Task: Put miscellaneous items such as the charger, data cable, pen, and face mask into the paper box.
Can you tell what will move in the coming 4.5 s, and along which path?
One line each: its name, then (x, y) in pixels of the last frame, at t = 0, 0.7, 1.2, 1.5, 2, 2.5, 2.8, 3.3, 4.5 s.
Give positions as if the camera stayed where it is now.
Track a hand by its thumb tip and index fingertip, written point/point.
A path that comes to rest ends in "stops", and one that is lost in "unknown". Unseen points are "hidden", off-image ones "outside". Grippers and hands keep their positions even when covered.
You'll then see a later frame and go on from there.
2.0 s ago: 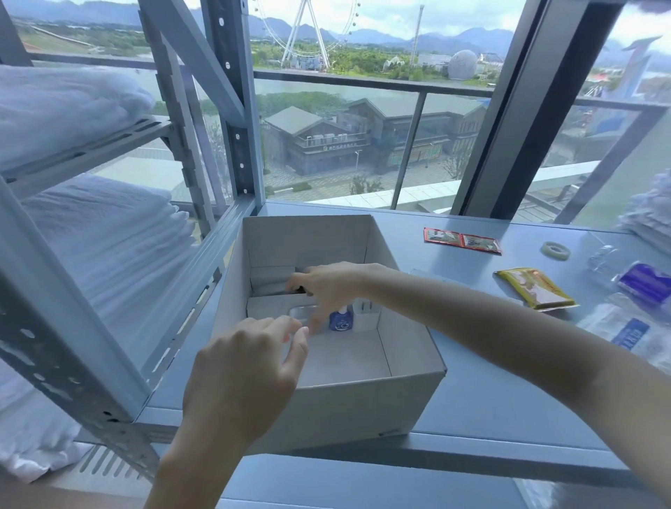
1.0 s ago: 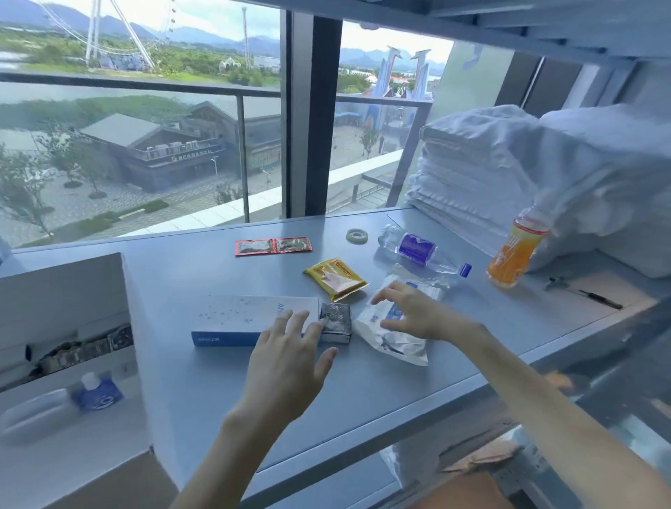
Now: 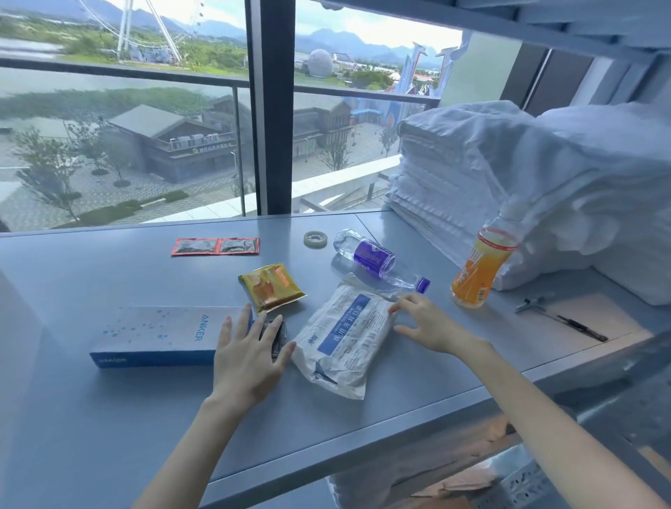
black and grey pens: (564, 320) (564, 320) (564, 320) (558, 315) (511, 320) (408, 345) (417, 338) (415, 348) (318, 258)
left hand: (291, 337)/(278, 308) (328, 339)/(322, 309) (419, 353)/(411, 319) (419, 353)/(412, 318) (419, 353)/(412, 321) (378, 341)/(386, 337) (397, 352)/(394, 341) (398, 351)/(395, 340) (158, 362)/(158, 327)
right hand: (394, 327)/(389, 312) (395, 313)/(389, 298) (548, 318)/(535, 301) (539, 320)/(536, 299) (505, 320)/(496, 315) (419, 346)/(412, 334) (430, 342)/(426, 331) (430, 355)/(427, 342) (338, 262)/(337, 256)

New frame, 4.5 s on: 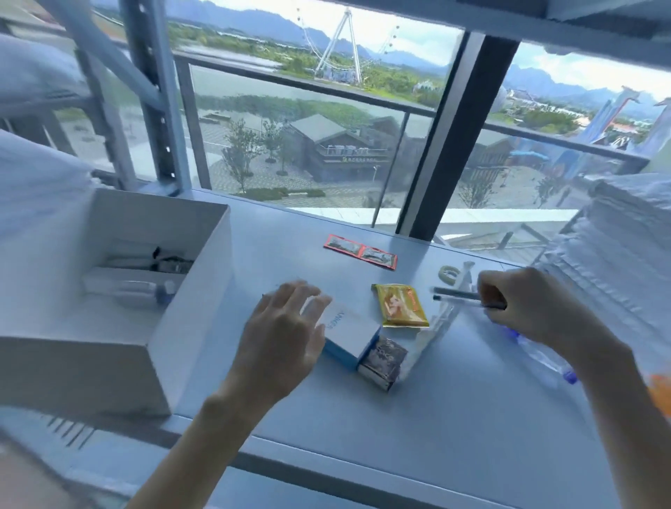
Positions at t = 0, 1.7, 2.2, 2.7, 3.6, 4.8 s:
black and grey pens: (469, 299) hidden hidden (146, 313) stops
black Face tissue pack: (384, 362) (384, 362) (384, 362) (384, 362) (384, 362) (342, 276)
left hand: (314, 333)/(324, 305) (21, 323)/(27, 334) (22, 320)/(23, 335) (27, 315)/(50, 324) (367, 346)/(378, 313) (314, 298)/(310, 247)

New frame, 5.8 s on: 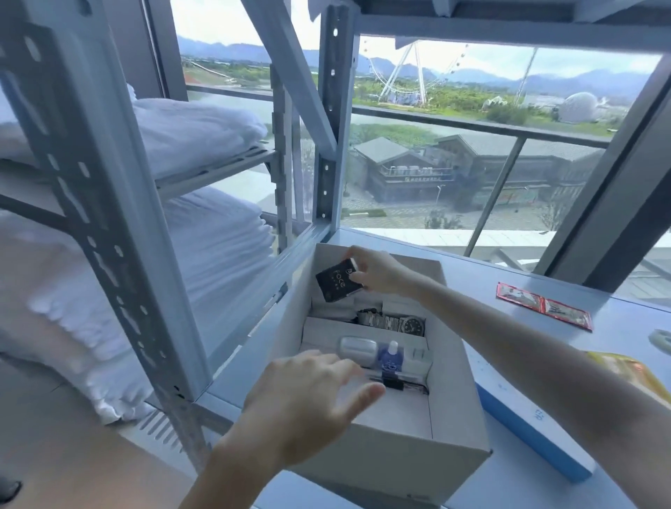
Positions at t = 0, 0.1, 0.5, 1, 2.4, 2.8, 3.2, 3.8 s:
roll of clear tape: (662, 340) (662, 340) (662, 340) (662, 340) (662, 340) (667, 343) (648, 345) (632, 347)
left hand: (380, 384)/(362, 367) (382, 392)/(361, 367) (382, 396)/(366, 364) (375, 397)/(369, 363) (592, 409)/(568, 387) (595, 407)/(573, 390) (597, 407)/(573, 395) (594, 412)/(591, 401)
right hand: (354, 273)/(343, 262) (349, 274)/(344, 266) (349, 281)/(359, 268) (345, 284)/(357, 260) outside outside (666, 356)/(666, 347) (651, 365)/(662, 362)

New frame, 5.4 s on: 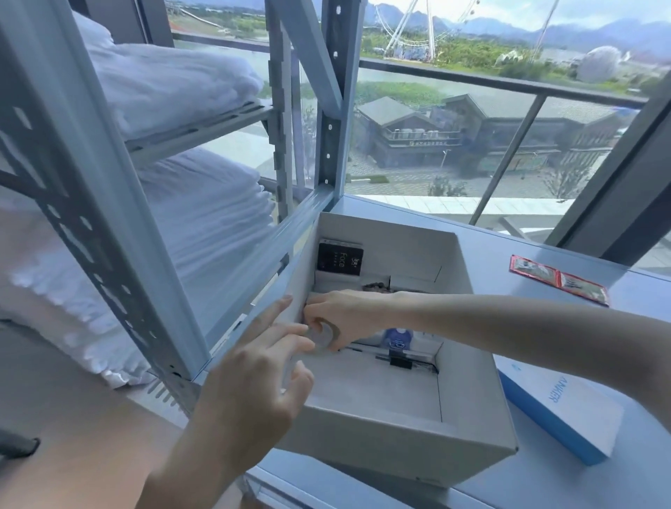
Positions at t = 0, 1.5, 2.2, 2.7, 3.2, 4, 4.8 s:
left hand: (302, 359)/(320, 346) (303, 355)/(324, 349) (302, 356)/(326, 350) (301, 357)/(326, 351) (302, 354)/(325, 350) (608, 403)/(551, 312) (536, 379)/(539, 348)
right hand: (329, 340)/(313, 324) (341, 343)/(340, 336) unknown

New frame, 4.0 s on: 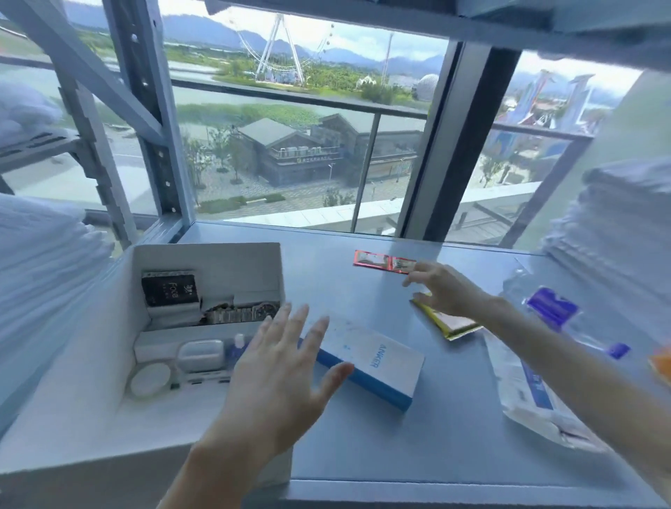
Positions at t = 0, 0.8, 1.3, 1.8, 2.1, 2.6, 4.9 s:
red twin sachet strip: (387, 262) (394, 264) (383, 304) (367, 260) (306, 297) (259, 289) (243, 398)
left hand: (352, 358)/(328, 296) (329, 354)/(332, 327) (329, 367)/(339, 345) (302, 300)/(305, 269) (281, 298)/(258, 248) (221, 291)/(195, 271) (172, 377)/(154, 382)
right hand: (415, 295)/(407, 287) (382, 279)/(391, 265) (385, 315)/(389, 285) (363, 262)/(360, 257) (313, 294)/(298, 296) (316, 256)/(299, 265) (238, 383)/(230, 368)

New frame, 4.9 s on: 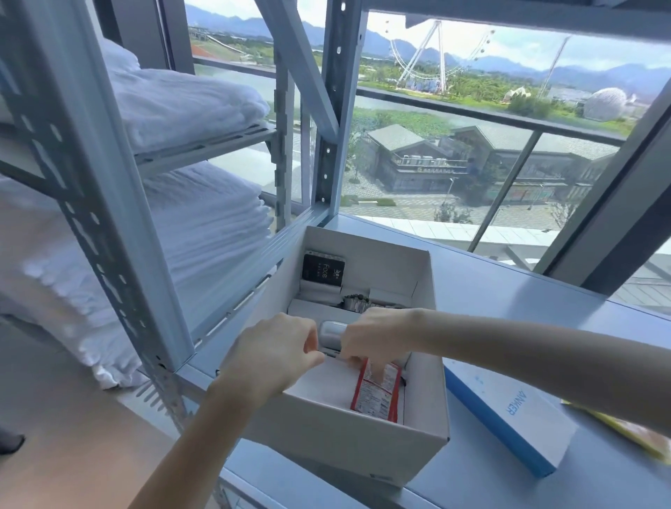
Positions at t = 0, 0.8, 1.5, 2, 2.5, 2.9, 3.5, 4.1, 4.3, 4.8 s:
red twin sachet strip: (377, 389) (384, 319) (390, 282) (390, 283) (390, 283) (389, 284) (395, 284) stops
left hand: (327, 347)/(314, 346) (362, 314)/(370, 306) (357, 432)/(342, 395) (358, 443)/(345, 400) (359, 448)/(343, 404) (370, 431)/(317, 407) (509, 467)/(505, 422) (601, 507)/(581, 421) outside/(629, 461) (575, 432)/(562, 386)
right hand: (367, 373)/(361, 356) (386, 302)/(387, 300) (399, 266)/(401, 268) (394, 272)/(396, 271) (396, 267)/(407, 261) (399, 265)/(405, 268) (567, 386)/(571, 387) outside outside (647, 456)/(632, 434)

